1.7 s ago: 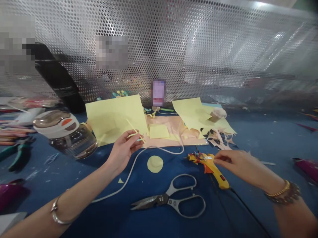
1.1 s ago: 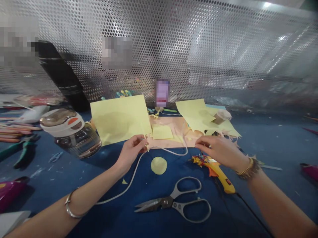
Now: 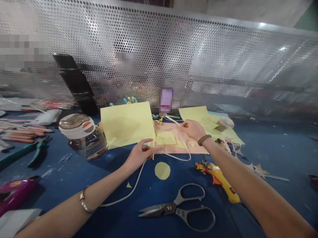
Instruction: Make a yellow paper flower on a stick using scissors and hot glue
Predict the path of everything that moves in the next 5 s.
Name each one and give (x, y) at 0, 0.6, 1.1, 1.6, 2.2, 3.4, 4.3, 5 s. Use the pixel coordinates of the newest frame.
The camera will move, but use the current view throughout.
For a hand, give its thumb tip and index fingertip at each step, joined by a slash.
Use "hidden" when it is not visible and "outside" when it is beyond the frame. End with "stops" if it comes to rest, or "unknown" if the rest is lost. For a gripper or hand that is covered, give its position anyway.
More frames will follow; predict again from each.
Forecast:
thin yellow paper-wrapped stick: (154, 148) (156, 137) hidden hidden hidden hidden hidden hidden
narrow peach paper strip: (174, 121) (176, 134) (171, 157) (154, 160) (156, 159) (157, 174) (160, 176) (159, 175)
yellow hot glue gun: (217, 175) (217, 175) (217, 175) (217, 175) (220, 174) (204, 157) stops
left hand: (156, 148)/(154, 142) (165, 139)/(164, 138) (164, 140)/(164, 144) (160, 139)/(158, 142) (162, 140)/(161, 145) (166, 148)/(165, 149) (166, 150)/(167, 153) (166, 150)/(166, 153)
right hand: (181, 127)/(182, 127) (182, 141)/(182, 141) (177, 165)/(175, 164) (196, 189)/(194, 188) (221, 180)/(227, 182) (194, 165)/(192, 168) (190, 166)/(196, 182) (189, 166)/(197, 183)

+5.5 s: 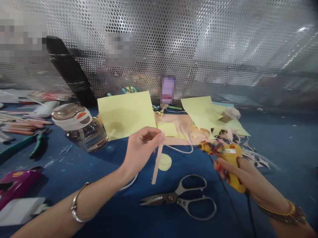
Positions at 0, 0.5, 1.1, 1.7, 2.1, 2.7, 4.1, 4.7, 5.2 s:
thin yellow paper-wrapped stick: hidden hidden hidden hidden (170, 141) (171, 147) (180, 148) stops
narrow peach paper strip: (158, 160) (158, 146) (183, 157) (191, 157) (193, 163) (191, 164) (188, 145) stops
yellow hot glue gun: (226, 156) (216, 165) (229, 170) stops
left hand: (163, 134)/(163, 136) (159, 127)/(157, 130) (180, 137)/(178, 140) (168, 127)/(167, 126) (172, 134)/(173, 132) (174, 138)/(173, 136) (184, 147)/(184, 142) stops
right hand: (215, 158)/(217, 172) (212, 164)/(225, 178) (183, 141)/(182, 145) (191, 138)/(191, 144) (192, 142)/(191, 146) (190, 146)/(190, 149) (189, 146)/(191, 151) (189, 147)/(185, 143) (188, 149)/(184, 145)

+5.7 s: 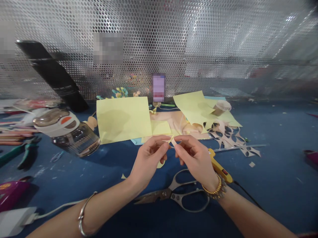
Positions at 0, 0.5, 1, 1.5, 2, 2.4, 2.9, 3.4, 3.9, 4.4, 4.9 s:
thin yellow paper-wrapped stick: (168, 144) (168, 144) (167, 144) (167, 144) (166, 145) (166, 146) (163, 152) (163, 152) (164, 148) (150, 146) (143, 131)
narrow peach paper strip: (175, 143) (175, 145) (185, 167) (182, 165) (172, 146) (172, 146) (172, 146) (171, 147) (171, 147) (169, 158) (155, 137)
left hand: (169, 144)/(171, 140) (169, 144)/(171, 140) (169, 144)/(170, 141) (167, 140)/(168, 143) (168, 141)/(168, 140) (170, 141)/(171, 140) (168, 140)/(170, 140) (168, 140)/(170, 142) (168, 140)/(170, 143) (156, 130)/(158, 136) (147, 120)/(148, 123)
right hand: (176, 145)/(173, 142) (176, 146)/(172, 142) (175, 147)/(172, 142) (173, 148)/(171, 143) (173, 149)/(170, 143) (173, 148)/(170, 143) (173, 148)/(170, 143) (173, 149)/(169, 143) (173, 151)/(168, 143) (174, 137)/(170, 135) (162, 100)/(163, 98)

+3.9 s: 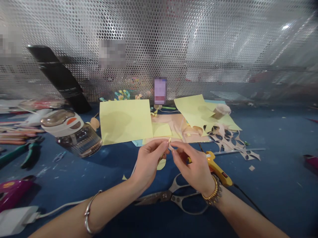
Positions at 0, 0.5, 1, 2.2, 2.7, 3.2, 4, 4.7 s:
thin yellow paper-wrapped stick: (165, 149) (152, 147) (144, 133) (154, 122) stops
narrow peach paper strip: (172, 149) (170, 159) (156, 138) (163, 126) stops
left hand: (169, 142)/(171, 144) (158, 132)/(160, 137) (148, 122)/(149, 125) (155, 114)/(156, 116) stops
right hand: (174, 153)/(169, 145) (175, 139)/(171, 137) (163, 103)/(164, 101) unknown

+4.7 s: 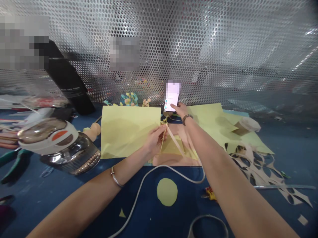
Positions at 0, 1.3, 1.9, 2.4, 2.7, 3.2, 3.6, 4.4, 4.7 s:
thin yellow paper-wrapped stick: (163, 137) (164, 137) (164, 137) (162, 146) (168, 183) (166, 186) (166, 185) (168, 185) (168, 191)
narrow peach paper strip: (175, 141) (175, 141) (175, 141) (185, 154) (200, 213) (196, 207) (176, 169) (195, 214) (197, 220)
left hand: (167, 126)/(168, 128) (167, 126)/(167, 128) (167, 126)/(168, 128) (169, 130)/(168, 134) (176, 159)/(177, 167) (172, 163)/(174, 171) (173, 165)/(174, 173) (175, 165)/(176, 172) (177, 169)/(179, 179)
right hand: (172, 105)/(173, 104) (173, 108)/(174, 106) (171, 104)/(173, 102) (172, 134)/(169, 133) (175, 171)/(176, 169) (174, 174)/(173, 178) (174, 173)/(174, 177) (175, 174)/(174, 179) (177, 179)/(176, 184)

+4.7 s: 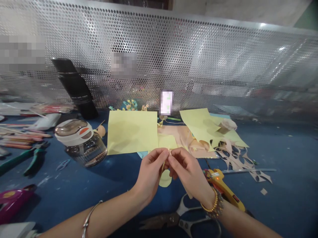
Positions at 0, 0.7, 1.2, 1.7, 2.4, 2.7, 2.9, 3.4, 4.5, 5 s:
thin yellow paper-wrapped stick: (163, 164) (169, 169) (170, 171) (170, 171) (171, 171) (171, 171) (170, 171) (170, 172) (169, 174) (168, 176)
narrow peach paper strip: (182, 179) (177, 163) (188, 193) stops
left hand: (169, 150)/(171, 157) (174, 157)/(175, 165) (176, 158)/(176, 168) stops
right hand: (169, 156)/(169, 161) (176, 164)/(173, 167) stops

